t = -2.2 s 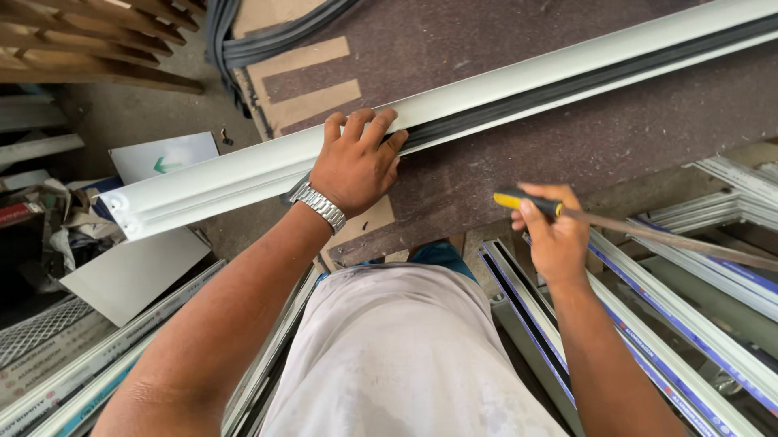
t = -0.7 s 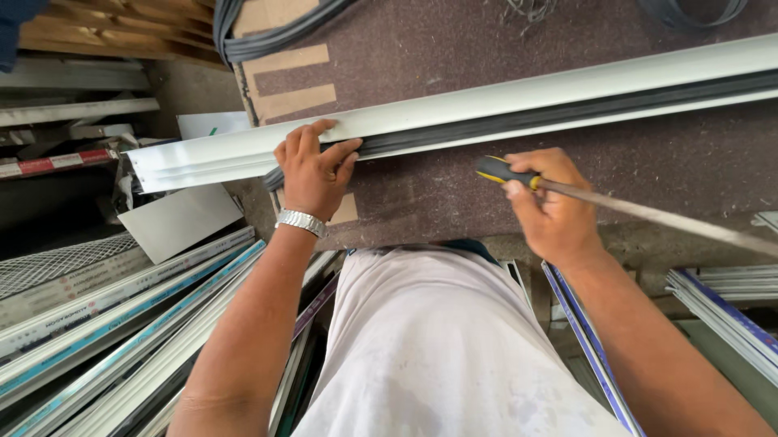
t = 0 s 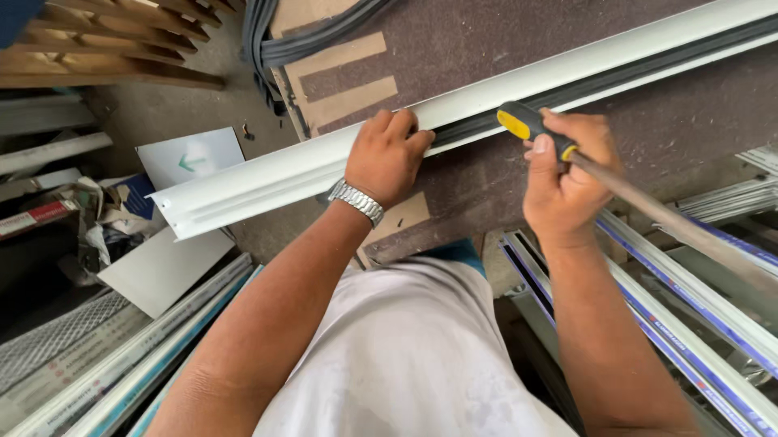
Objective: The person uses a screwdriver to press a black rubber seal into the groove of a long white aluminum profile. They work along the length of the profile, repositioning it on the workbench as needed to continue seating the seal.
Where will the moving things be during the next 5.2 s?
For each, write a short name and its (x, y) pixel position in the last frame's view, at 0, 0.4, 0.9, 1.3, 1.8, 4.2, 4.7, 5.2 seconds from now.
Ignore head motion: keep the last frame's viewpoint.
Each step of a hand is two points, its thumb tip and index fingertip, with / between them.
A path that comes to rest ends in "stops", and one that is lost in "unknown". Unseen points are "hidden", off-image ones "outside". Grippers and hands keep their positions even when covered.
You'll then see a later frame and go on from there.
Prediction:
screwdriver-like tool with black and yellow handle: (610, 180) (580, 165) (576, 203) (605, 172) (573, 168) hidden (608, 201) (615, 219)
long white aluminum profile: (462, 109) (456, 115) (451, 123) (460, 118) (461, 121) (538, 163) (648, 100) (495, 142)
black rubber seal strip: (486, 120) (467, 128) (470, 133) (479, 131) (467, 135) (557, 184) (652, 124) (495, 163)
left hand: (421, 151)/(430, 143) (425, 147)/(432, 144) (421, 148)/(428, 144) (424, 145)/(430, 143) (405, 158)/(419, 146) (360, 257)/(342, 240) (221, 253)/(205, 242) (182, 243)/(172, 235)
right hand: (525, 134)/(532, 123) (518, 129)/(524, 119) (505, 142)/(514, 126) (529, 133)/(539, 122) (508, 141)/(515, 125) unknown

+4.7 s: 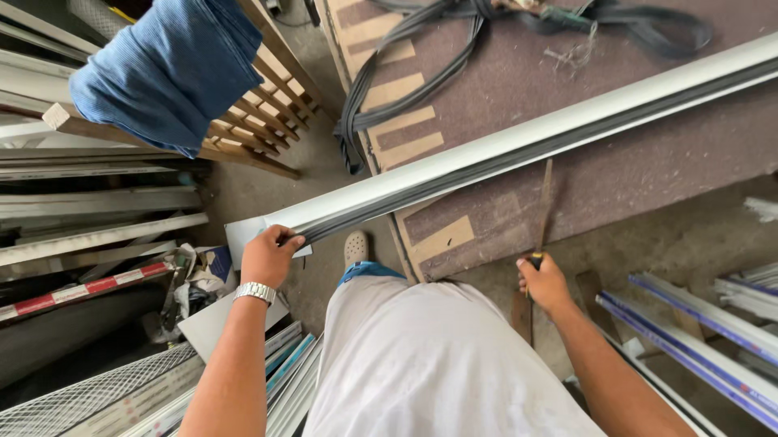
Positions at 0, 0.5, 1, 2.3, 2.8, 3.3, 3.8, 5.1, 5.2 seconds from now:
screwdriver-like tool with black and yellow handle: (543, 221) (549, 230) (510, 242) (509, 205) (493, 204) (511, 201) (502, 205) (500, 215) (498, 202)
long white aluminum profile: (523, 143) (454, 167) (435, 168) (425, 194) (426, 188) (424, 188) (427, 191) (431, 184) (429, 185)
black rubber seal strip: (529, 154) (456, 178) (439, 178) (426, 202) (426, 196) (426, 196) (428, 199) (433, 191) (431, 192)
left hand: (302, 240)/(291, 238) (278, 239)/(271, 236) (270, 244)/(263, 239) (282, 234)/(263, 242) (285, 239)/(261, 245) (280, 234)/(262, 240) stops
right hand: (522, 263)/(525, 264) (521, 260)/(523, 260) (489, 257)/(490, 260) (462, 184)/(467, 178) (454, 186)/(459, 182) (470, 173)/(475, 173) (458, 179)/(463, 177) (471, 178)/(475, 172) (462, 181)/(466, 175)

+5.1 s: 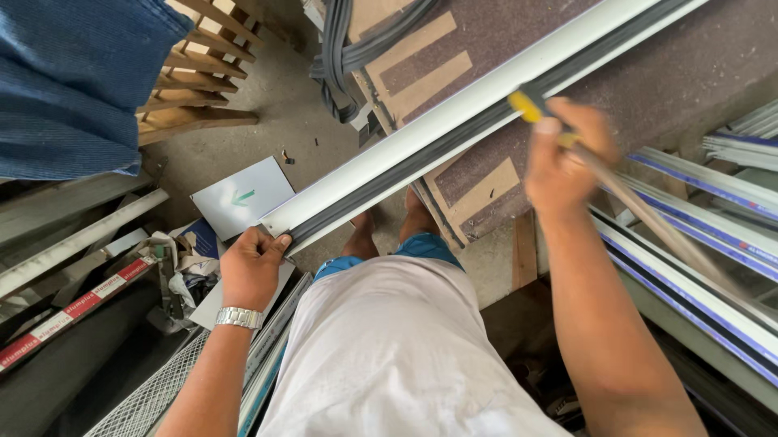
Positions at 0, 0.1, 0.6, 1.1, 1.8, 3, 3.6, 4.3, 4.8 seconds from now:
screwdriver-like tool with black and yellow handle: (602, 174) (589, 147) (558, 195) (590, 203) (553, 181) (525, 168) (532, 179) (530, 157) (528, 178)
long white aluminum profile: (462, 120) (459, 122) (461, 126) (469, 119) (452, 123) (455, 94) (476, 95) (469, 103) (478, 98)
black rubber seal strip: (468, 130) (464, 132) (461, 139) (470, 133) (451, 137) (463, 106) (481, 106) (477, 114) (483, 110)
left hand: (285, 240)/(267, 257) (286, 242)/(271, 259) (285, 244)/(268, 258) (289, 241)/(272, 251) (289, 232)/(270, 245) (289, 223)/(272, 236) (290, 221)/(274, 230) (293, 214)/(268, 200) (402, 168)/(356, 150)
right hand: (541, 119)/(547, 108) (523, 121)/(528, 110) (510, 142)/(516, 135) (498, 144)/(501, 134) (483, 147)/(487, 135) (465, 142)/(468, 125) (462, 148)/(464, 132) (447, 151)/(447, 134) (448, 159)/(455, 144)

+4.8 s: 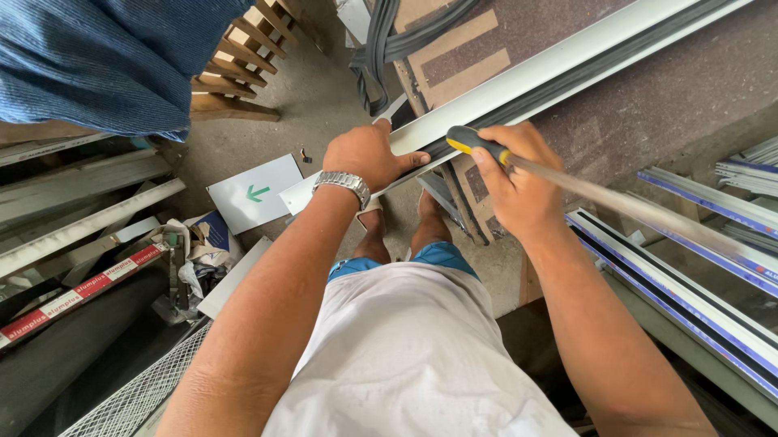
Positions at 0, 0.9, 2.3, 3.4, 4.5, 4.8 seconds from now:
screwdriver-like tool with black and yellow handle: (559, 178) (524, 187) (538, 183) (530, 220) (529, 233) (520, 243)
long white aluminum profile: (511, 97) (507, 98) (514, 102) (505, 101) (489, 103) (490, 99)
black rubber seal strip: (514, 109) (512, 109) (519, 113) (510, 112) (496, 115) (496, 111)
left hand: (427, 161)/(382, 141) (423, 160)/(389, 138) (417, 165)/(391, 135) (410, 170)/(395, 135) (393, 178)/(370, 138) (393, 176)/(370, 136)
right hand: (478, 154)/(487, 139) (461, 162)/(469, 148) (484, 153)/(488, 141) (442, 172)/(446, 152) (437, 178)/(435, 158) (433, 177)/(433, 159)

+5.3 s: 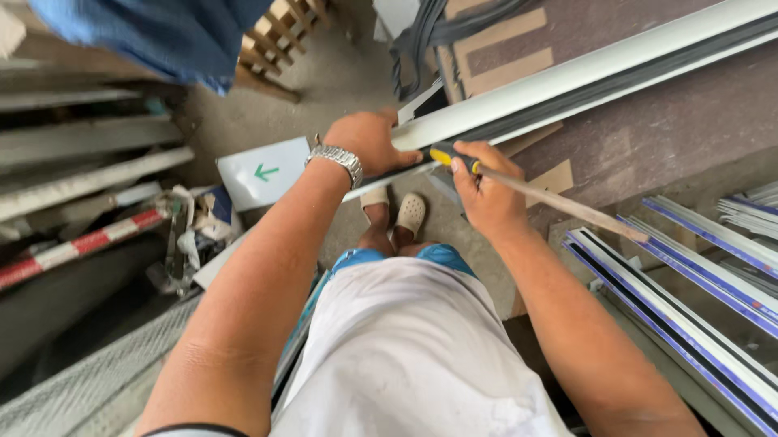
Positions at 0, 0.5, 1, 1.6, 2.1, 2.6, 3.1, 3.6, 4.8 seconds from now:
screwdriver-like tool with black and yellow handle: (525, 189) (559, 205) (534, 169) (527, 185) (500, 175) (488, 175) (510, 109) (477, 200) (478, 188)
long white aluminum profile: (529, 104) (505, 99) (490, 103) (489, 101) (485, 88) (478, 94) (470, 90) (464, 102) (456, 109)
black rubber seal strip: (532, 117) (510, 110) (495, 114) (494, 112) (490, 100) (484, 104) (476, 100) (471, 113) (462, 120)
left hand: (416, 160)/(388, 124) (403, 154)/(363, 128) (401, 152)/(363, 126) (404, 149)/(365, 124) (399, 152)/(366, 118) (394, 151)/(367, 123) (391, 156)/(362, 129) (377, 164)/(345, 136) (374, 171)/(344, 136)
right hand: (457, 165)/(461, 150) (470, 157)/(475, 141) (454, 148)/(458, 133) (445, 150)/(447, 133) (435, 152)/(436, 135) (429, 150)/(432, 137) (425, 146)/(425, 133) (415, 167)/(420, 158) (401, 170)/(404, 156)

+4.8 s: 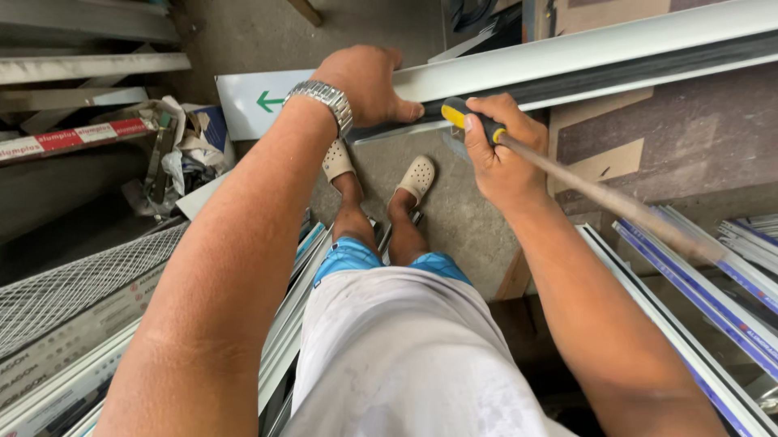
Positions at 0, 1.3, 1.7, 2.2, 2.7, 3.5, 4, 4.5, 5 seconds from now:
screwdriver-like tool with black and yellow handle: (559, 172) (604, 240) (634, 273) (644, 276) (732, 266) (648, 102) (659, 124) (718, 193) (732, 178)
long white aluminum profile: (541, 73) outside outside outside outside (619, 42) (648, 24) (695, 28) (708, 23)
black rubber seal strip: (543, 89) outside outside outside outside (620, 57) (652, 38) (694, 46) (705, 46)
left hand: (421, 118)/(395, 66) (339, 65)/(345, 80) (407, 63)/(412, 76) (400, 83)/(402, 96) (389, 114)/(369, 123) (401, 120)/(385, 125) (424, 101)/(408, 99) (417, 84)/(403, 91) (414, 95)/(399, 105)
right hand: (473, 125)/(482, 108) (550, 232)/(549, 219) (598, 265)/(594, 258) (592, 258)/(588, 251) (629, 252)/(641, 240) (522, 103)/(528, 86) (557, 125)/(564, 115) (619, 184)/(623, 183) (633, 180)/(634, 179)

